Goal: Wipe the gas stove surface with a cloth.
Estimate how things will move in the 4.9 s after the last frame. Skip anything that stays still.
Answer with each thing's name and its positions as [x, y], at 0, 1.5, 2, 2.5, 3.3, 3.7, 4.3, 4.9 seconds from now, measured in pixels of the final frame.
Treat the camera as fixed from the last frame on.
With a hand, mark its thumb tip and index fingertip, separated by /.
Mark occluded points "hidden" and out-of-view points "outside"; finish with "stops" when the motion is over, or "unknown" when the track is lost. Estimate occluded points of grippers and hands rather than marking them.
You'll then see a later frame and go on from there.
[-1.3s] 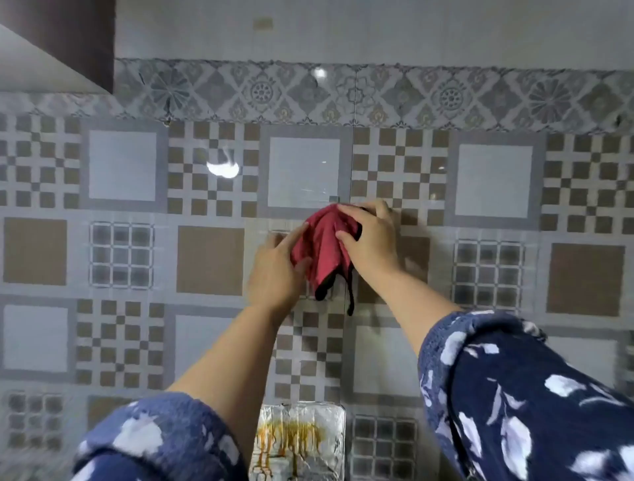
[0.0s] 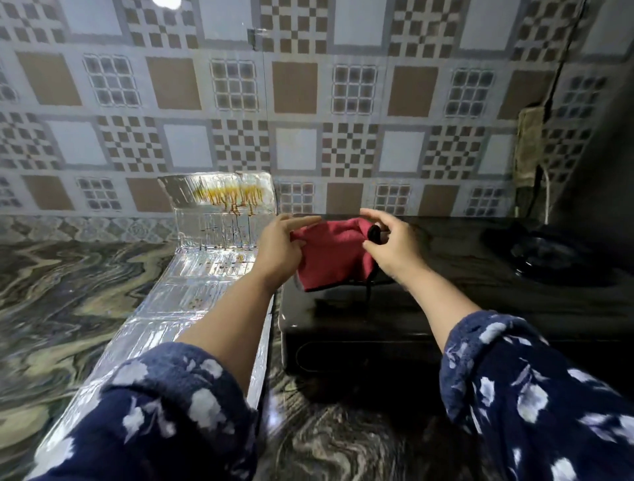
red cloth with black trim: [334, 253] [316, 322] [349, 321] [410, 326] [477, 294] [499, 320] [625, 310] [582, 321]
left hand: [293, 240]/[315, 216] [283, 304]/[293, 281] [292, 306]/[291, 282] [346, 300]/[351, 292] [427, 292]/[431, 283] [464, 287]/[461, 283] [511, 277]/[507, 271] [498, 280]/[496, 271]
right hand: [365, 242]/[358, 214] [296, 298]/[299, 276] [338, 297]/[348, 277] [395, 303]/[397, 280] [463, 280]/[464, 263] [485, 304]/[475, 281] [615, 291]/[627, 279] [573, 299]/[582, 283]

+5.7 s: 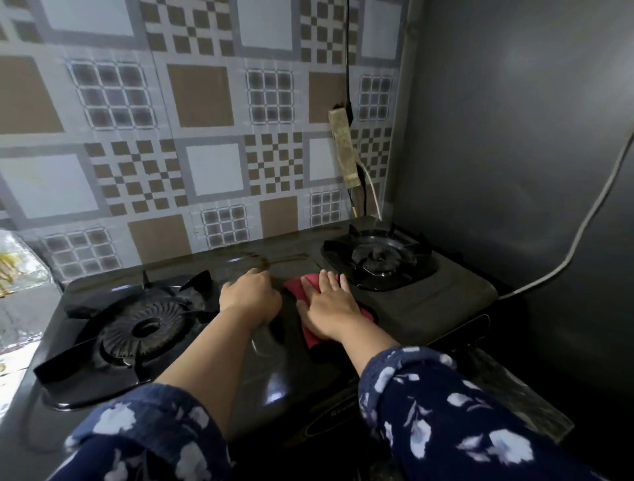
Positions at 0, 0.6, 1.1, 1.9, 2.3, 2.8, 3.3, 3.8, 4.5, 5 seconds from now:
red cloth with black trim: [317, 309] [290, 282] [281, 252] [341, 224] [346, 222] [282, 241] [257, 300] [251, 259] [239, 256] [192, 262]
left hand: [272, 287]/[272, 279] [240, 259]/[246, 251] [257, 254]/[257, 245] [269, 236]/[270, 225] [262, 230]/[264, 219] [245, 239]/[243, 232] [231, 265]/[229, 257] [206, 271]/[198, 251] [147, 266]/[144, 254] [110, 283]/[98, 273]
right hand: [300, 297]/[307, 272] [278, 272]/[274, 256] [268, 244]/[273, 230] [318, 216]/[342, 211] [322, 217]/[351, 211] [264, 241]/[273, 231] [248, 303]/[235, 289] [234, 252]/[237, 241] [225, 249]/[222, 239] [178, 263]/[169, 251]

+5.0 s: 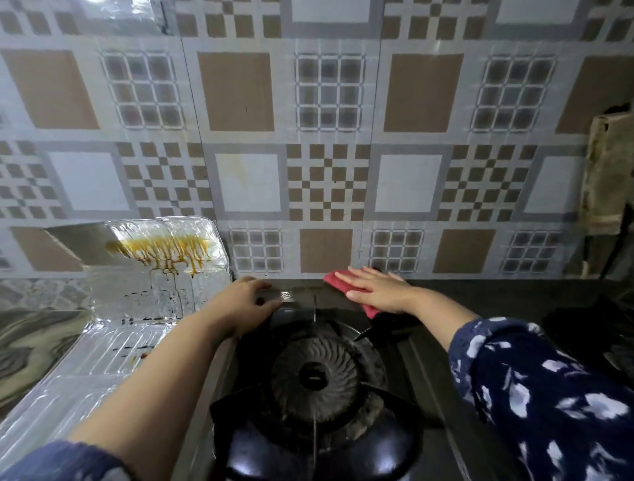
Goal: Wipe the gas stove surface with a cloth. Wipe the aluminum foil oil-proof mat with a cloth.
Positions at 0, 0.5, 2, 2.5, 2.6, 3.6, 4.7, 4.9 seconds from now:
red cloth with black trim: [359, 292] [335, 293] [428, 339] outside outside outside outside outside
left hand: [281, 300]/[269, 282] [267, 298]/[249, 279] [337, 332]/[310, 327] [336, 479]/[319, 401] outside/[282, 428] outside outside outside
right hand: [345, 291]/[336, 271] [317, 298]/[301, 275] [404, 320]/[386, 305] [428, 480]/[427, 413] outside/[429, 432] outside outside outside

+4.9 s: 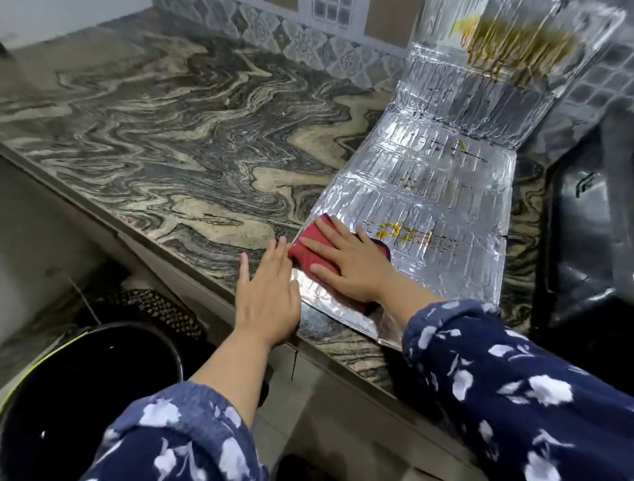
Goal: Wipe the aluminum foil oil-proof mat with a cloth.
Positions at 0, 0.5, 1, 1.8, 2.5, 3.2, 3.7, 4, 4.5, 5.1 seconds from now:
red cloth with black trim: [329, 254] [363, 208] [363, 283] [382, 282] [453, 244] [440, 261] [436, 261] [428, 276] [405, 309] [405, 298]
ribbed aluminum foil mat: [436, 174] [436, 174] [436, 174] [436, 174] [436, 174] [429, 177] [427, 180] [425, 191] [407, 212] [410, 211]
left hand: [294, 275]/[288, 242] [292, 275]/[288, 237] [292, 274]/[289, 239] [291, 276]/[290, 242] [293, 279]/[288, 246] [340, 216]/[336, 208] [348, 214]/[336, 206] [337, 223]/[328, 210] [310, 250]/[302, 225] [326, 218]/[324, 195]
right hand: [313, 265]/[302, 236] [344, 199]/[348, 178] [353, 296]/[341, 262] [364, 286]/[361, 253] [436, 230]/[440, 210] [442, 241]/[454, 221] [448, 253]/[455, 239] [439, 272]/[447, 255] [415, 307]/[427, 285] [372, 300]/[369, 272]

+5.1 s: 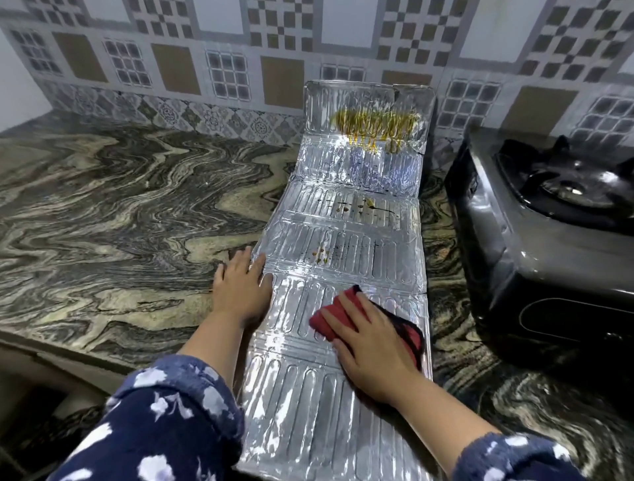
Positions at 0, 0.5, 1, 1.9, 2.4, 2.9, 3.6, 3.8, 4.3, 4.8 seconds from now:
red cloth with black trim: [362, 327] [340, 230] [361, 250] [354, 263] [329, 227] [292, 228] [312, 252] [313, 250] [325, 236] [325, 226]
ribbed aluminum foil mat: [347, 243] [342, 237] [334, 237] [347, 230] [347, 223] [330, 236] [327, 253] [330, 251] [321, 252] [319, 256]
left hand: [269, 271]/[262, 250] [269, 269]/[259, 245] [268, 269]/[260, 244] [262, 247]/[258, 240] [277, 251]/[262, 228] [256, 263]/[245, 242] [240, 266]/[235, 247] [237, 247]/[242, 230] [249, 245]/[245, 231] [234, 257]/[236, 237]
right hand: [332, 339]/[322, 312] [315, 225]/[313, 211] [344, 252]/[338, 235] [330, 264]/[324, 242] [309, 227]/[301, 211] [279, 229]/[268, 214] [295, 255]/[287, 234] [295, 254]/[285, 236] [307, 237]/[302, 221] [311, 225]/[303, 212]

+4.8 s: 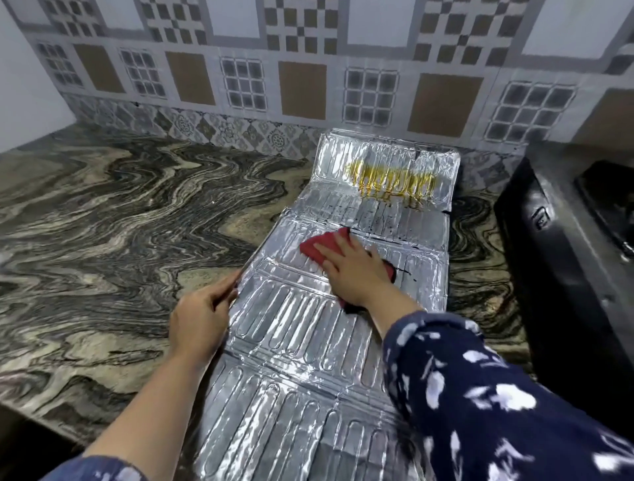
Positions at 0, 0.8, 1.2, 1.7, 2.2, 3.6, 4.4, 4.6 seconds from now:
red cloth with black trim: [342, 260] [398, 260] [396, 294] [386, 279] [363, 221] [324, 231] [365, 242] [357, 237]
ribbed aluminum foil mat: [332, 303] [334, 307] [329, 317] [336, 303] [341, 289] [329, 293] [342, 300] [343, 297]
left hand: [231, 295]/[234, 270] [258, 294]/[245, 271] [251, 304]/[243, 280] [315, 283]/[294, 252] [316, 283]/[297, 251] [297, 233]/[285, 211] [312, 244]/[288, 216] [325, 229]/[304, 204]
right hand: [324, 259]/[316, 241] [377, 258]/[378, 239] [371, 296]/[369, 270] [368, 272]/[369, 245] [344, 213]/[347, 197] [301, 227]/[291, 210] [345, 236]/[339, 213] [336, 228]/[324, 211]

